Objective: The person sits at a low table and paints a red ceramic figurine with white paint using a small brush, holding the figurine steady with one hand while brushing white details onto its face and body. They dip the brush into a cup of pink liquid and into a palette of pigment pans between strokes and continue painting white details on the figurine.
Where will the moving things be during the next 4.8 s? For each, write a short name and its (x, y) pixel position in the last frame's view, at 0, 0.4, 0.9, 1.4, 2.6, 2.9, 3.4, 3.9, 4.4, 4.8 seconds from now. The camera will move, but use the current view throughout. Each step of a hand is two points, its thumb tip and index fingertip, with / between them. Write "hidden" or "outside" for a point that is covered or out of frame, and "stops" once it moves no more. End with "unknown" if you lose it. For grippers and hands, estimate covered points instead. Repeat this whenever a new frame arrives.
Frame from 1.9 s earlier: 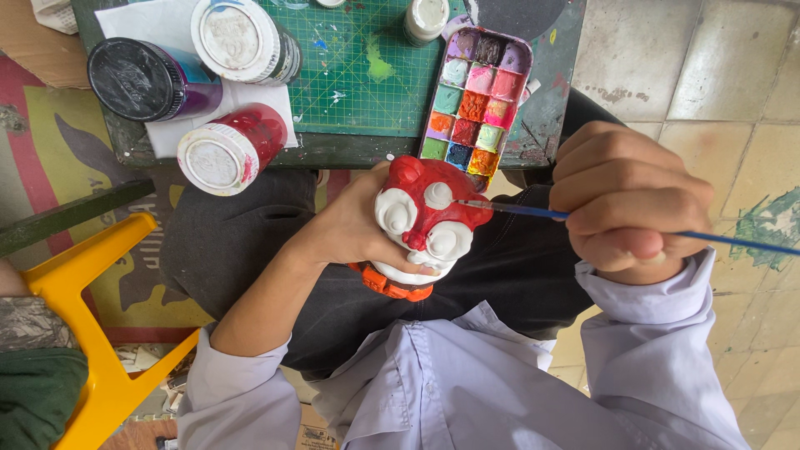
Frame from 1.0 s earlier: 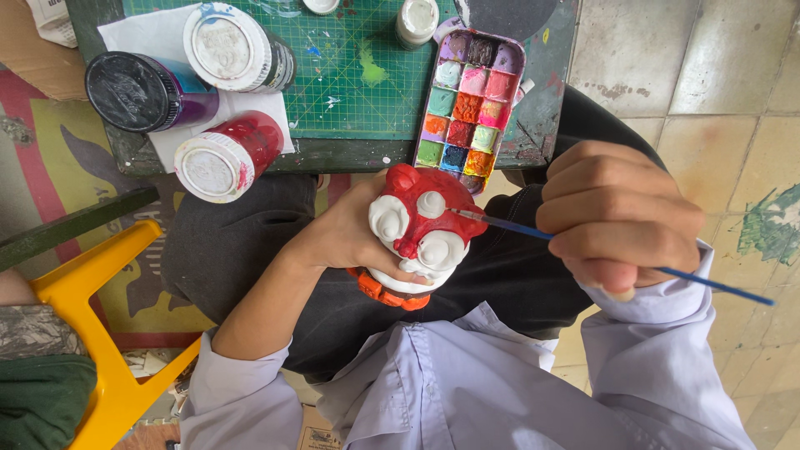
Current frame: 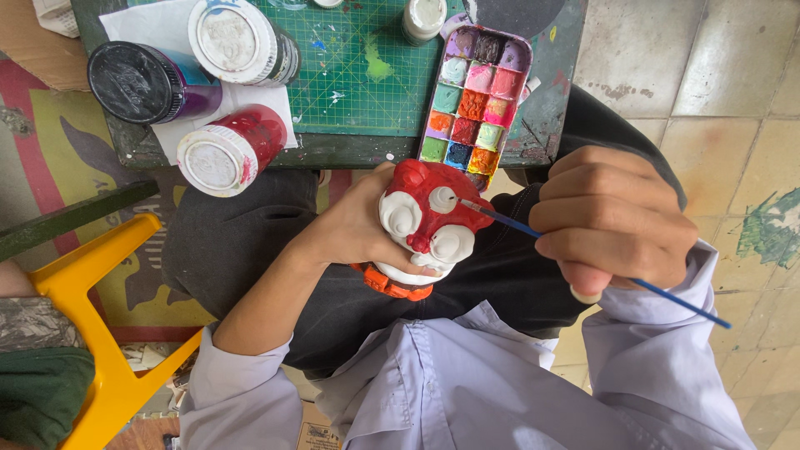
red and white ceramic figurine: (424, 228) (424, 230) (431, 267) (434, 262) (433, 210) stops
thin blue paintbrush: (590, 261) (600, 280) (622, 253) (626, 272) (587, 264) (611, 237) (580, 234) (580, 232) (591, 238) (567, 240)
left hand: (429, 277)/(458, 194) (428, 279)/(459, 198) (405, 324)/(477, 262) (412, 326)/(478, 251) (436, 245)/(422, 168) stops
right hand: (582, 294)/(551, 233) (596, 317)/(556, 252) (698, 287)/(611, 247) (690, 318)/(602, 262) (554, 295)/(541, 238) (587, 262)/(571, 216) (544, 260)/(548, 212) (541, 255)/(552, 209) (550, 264)/(547, 214) (525, 270)/(534, 216)

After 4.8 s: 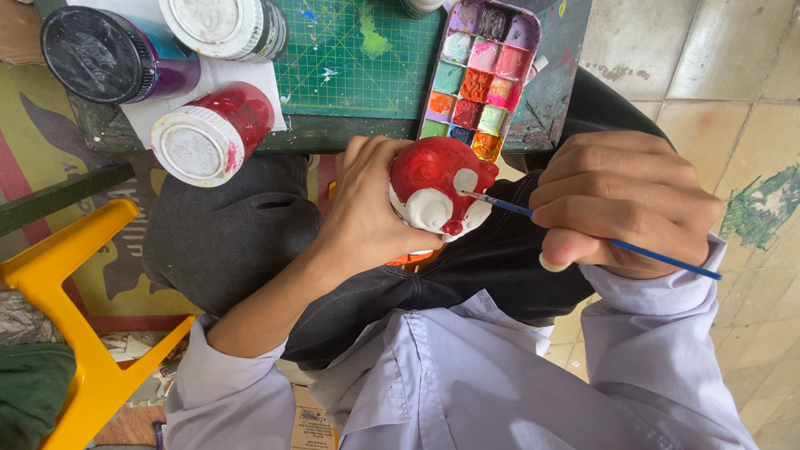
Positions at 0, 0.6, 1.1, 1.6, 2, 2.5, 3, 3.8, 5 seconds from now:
thin blue paintbrush: (590, 234) (578, 228) (571, 225) (575, 225) (580, 227) (579, 225) (575, 243) (569, 243) (567, 250)
right hand: (545, 267)/(552, 207) (530, 255)/(545, 202) (523, 250)/(539, 203) (525, 253)/(542, 203) (526, 253)/(542, 207) (558, 238)/(548, 202) (543, 269)/(537, 214) (530, 267)/(534, 217) (530, 272)/(536, 215)

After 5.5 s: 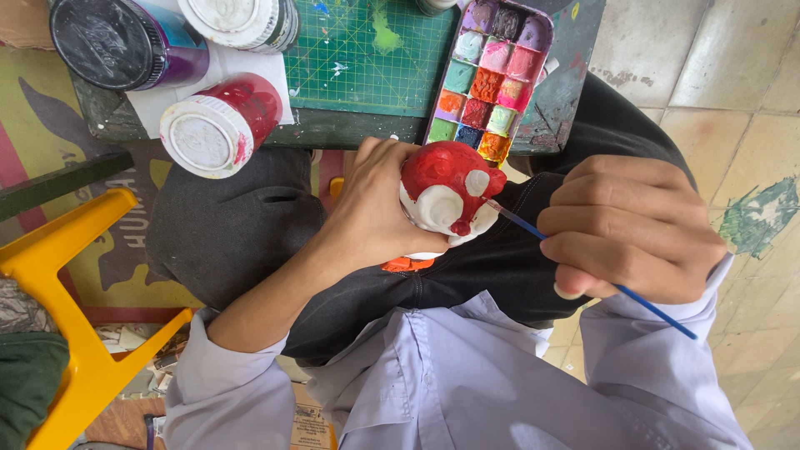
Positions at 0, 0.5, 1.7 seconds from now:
thin blue paintbrush: (590, 267) (617, 273) (632, 243)
right hand: (560, 282)/(557, 230) (591, 305)/(570, 239) (604, 271)/(587, 215)

